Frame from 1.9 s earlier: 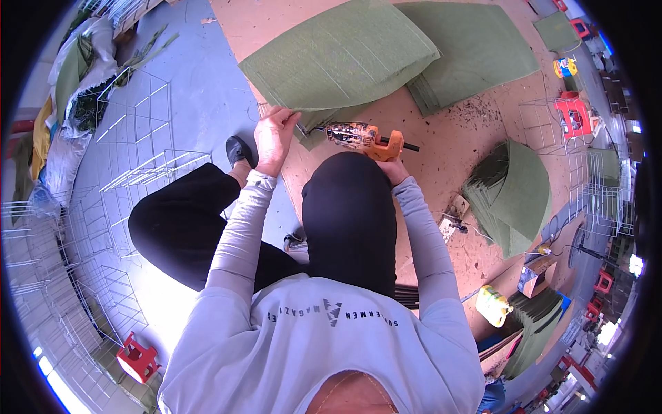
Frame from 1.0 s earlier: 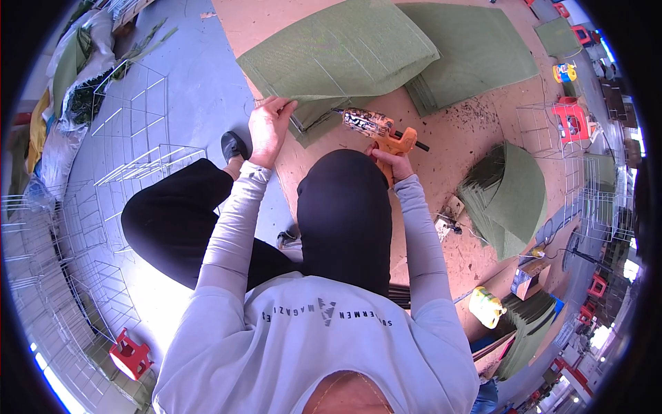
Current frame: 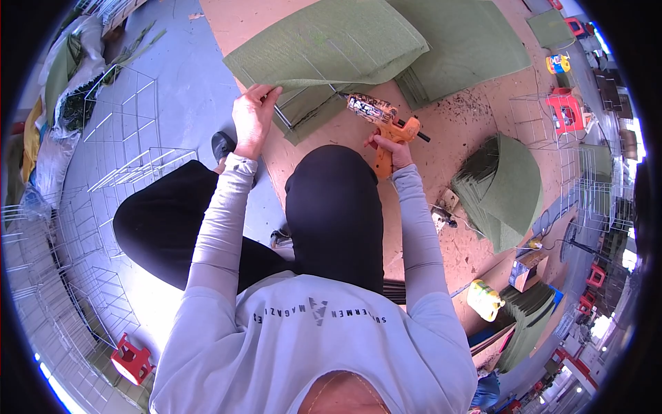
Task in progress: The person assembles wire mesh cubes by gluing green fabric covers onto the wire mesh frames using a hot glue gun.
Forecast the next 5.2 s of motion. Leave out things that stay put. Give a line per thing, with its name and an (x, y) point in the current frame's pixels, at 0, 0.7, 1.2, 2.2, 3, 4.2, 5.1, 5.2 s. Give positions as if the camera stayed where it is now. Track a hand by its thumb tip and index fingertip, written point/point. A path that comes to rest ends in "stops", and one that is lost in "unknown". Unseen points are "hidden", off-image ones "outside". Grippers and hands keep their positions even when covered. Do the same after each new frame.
orange hot glue gun: (388, 122) (402, 114) (403, 112) (392, 119) (391, 119) (366, 133) (350, 138) (346, 139)
left hand: (278, 90)/(273, 89) (276, 82)/(269, 82) (282, 64)/(275, 64) (281, 71)/(273, 71) (279, 76)/(273, 77) (280, 79)/(273, 80) (281, 91)/(276, 91) (283, 101)/(279, 101)
right hand: (377, 138)/(377, 130) (389, 125)/(391, 119) (389, 124)/(391, 118) (381, 132)/(382, 126) (379, 133)/(381, 127) (358, 152)/(359, 142) (348, 169)/(347, 153) (350, 171)/(347, 155)

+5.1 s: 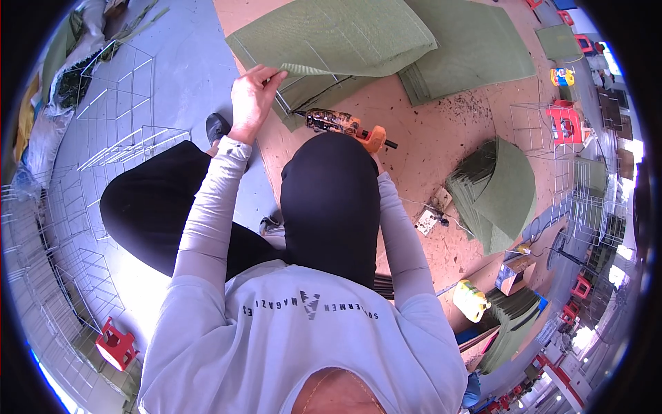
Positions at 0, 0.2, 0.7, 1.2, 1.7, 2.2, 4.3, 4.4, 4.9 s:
orange hot glue gun: (350, 128) (346, 128) (413, 187) (426, 233) (421, 236) (415, 226) hidden hidden hidden
wire mesh frame with green fabric cover: (330, 46) (332, 45) (339, 43) (340, 50) (352, 54) hidden (323, 79) stops
left hand: (284, 74)/(278, 74) (285, 84)/(281, 84) (274, 121)/(282, 112) (258, 112)/(263, 107) (270, 112)/(276, 106) unknown
right hand: (345, 159)/(345, 143) (347, 161)/(345, 145) (404, 191)/(404, 185) (423, 233)/(424, 227) (418, 238)/(415, 231) (408, 193)/(405, 194) (479, 89)/(466, 80) (475, 77)/(462, 70) (363, 81)/(372, 72)

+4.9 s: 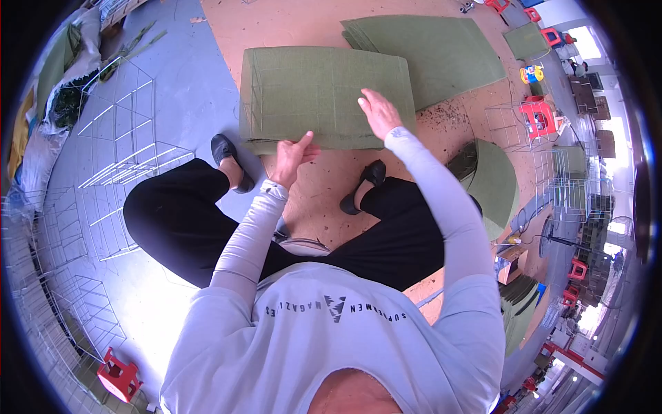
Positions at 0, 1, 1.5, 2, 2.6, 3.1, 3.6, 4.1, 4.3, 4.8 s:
left hand: (308, 132)/(311, 141) (326, 148)/(328, 163) (339, 143)/(341, 154) (336, 150)/(336, 158) (323, 145)/(327, 161) (323, 151)/(322, 159) (323, 145)/(324, 155) (311, 150)/(312, 169) (310, 148)/(314, 163) (309, 147)/(312, 161)
right hand: (360, 99)/(365, 91) (346, 118)/(355, 99) (345, 120)/(353, 100) (343, 120)/(352, 100) (333, 122)/(339, 100) (334, 122)/(339, 103) (324, 119)/(331, 99) (326, 119)/(333, 99) (325, 120)/(332, 99) (307, 123)/(312, 100)

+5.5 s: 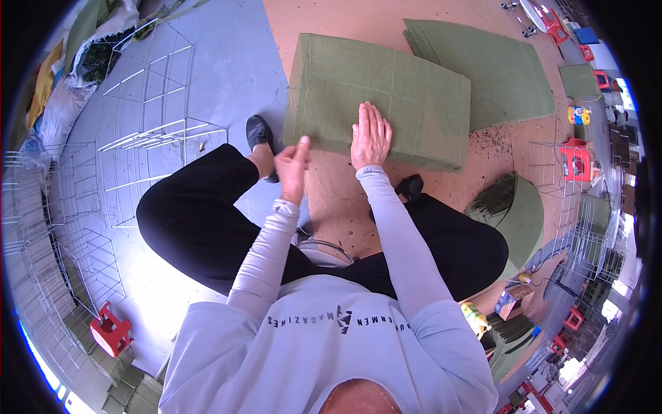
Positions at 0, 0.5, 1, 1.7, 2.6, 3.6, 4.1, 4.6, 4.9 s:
left hand: (304, 138)/(307, 155) (289, 139)/(283, 152) (286, 143)/(282, 152) (285, 142)/(286, 145) (290, 140)/(293, 141) (296, 136)/(301, 131) (294, 139)/(300, 135) stops

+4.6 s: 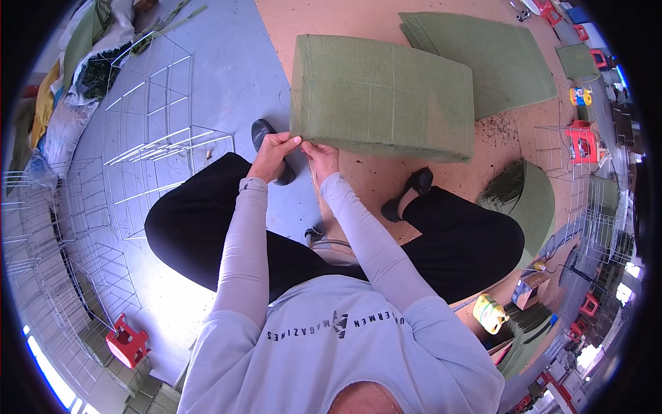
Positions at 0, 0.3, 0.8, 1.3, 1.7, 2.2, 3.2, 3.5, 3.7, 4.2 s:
left hand: (299, 138)/(305, 138) (297, 140)/(303, 140) (295, 139)/(303, 138) (283, 112)/(274, 98) (300, 108)/(291, 88) (301, 109)/(294, 89) (322, 107)/(309, 86) (322, 107)/(309, 86) unknown
right hand: (302, 143)/(303, 141) (303, 146)/(306, 142) (300, 143)/(303, 137) (297, 143)/(299, 138) (299, 143)/(300, 138) (311, 145)/(314, 140) (309, 146)/(314, 135) (319, 149)/(324, 141) stops

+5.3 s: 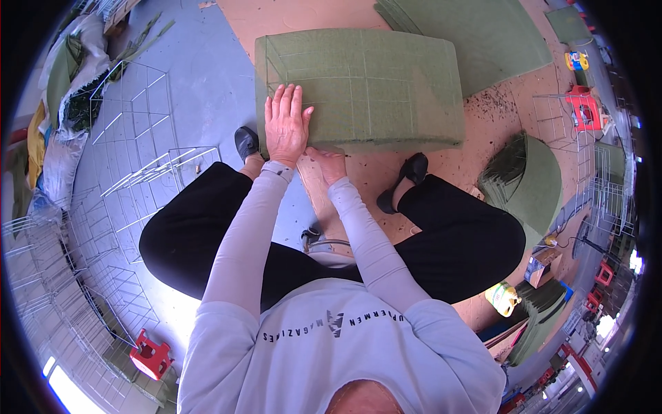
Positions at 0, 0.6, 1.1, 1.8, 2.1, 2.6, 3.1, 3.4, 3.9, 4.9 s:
right hand: (305, 150)/(309, 141) (305, 145)/(308, 134) (316, 146)/(318, 140) (323, 146)/(323, 143) (326, 141)/(325, 141) (329, 144)/(330, 144) (337, 139)/(337, 140) (344, 144)/(344, 147) (353, 140)/(353, 144) (373, 141)/(374, 146)

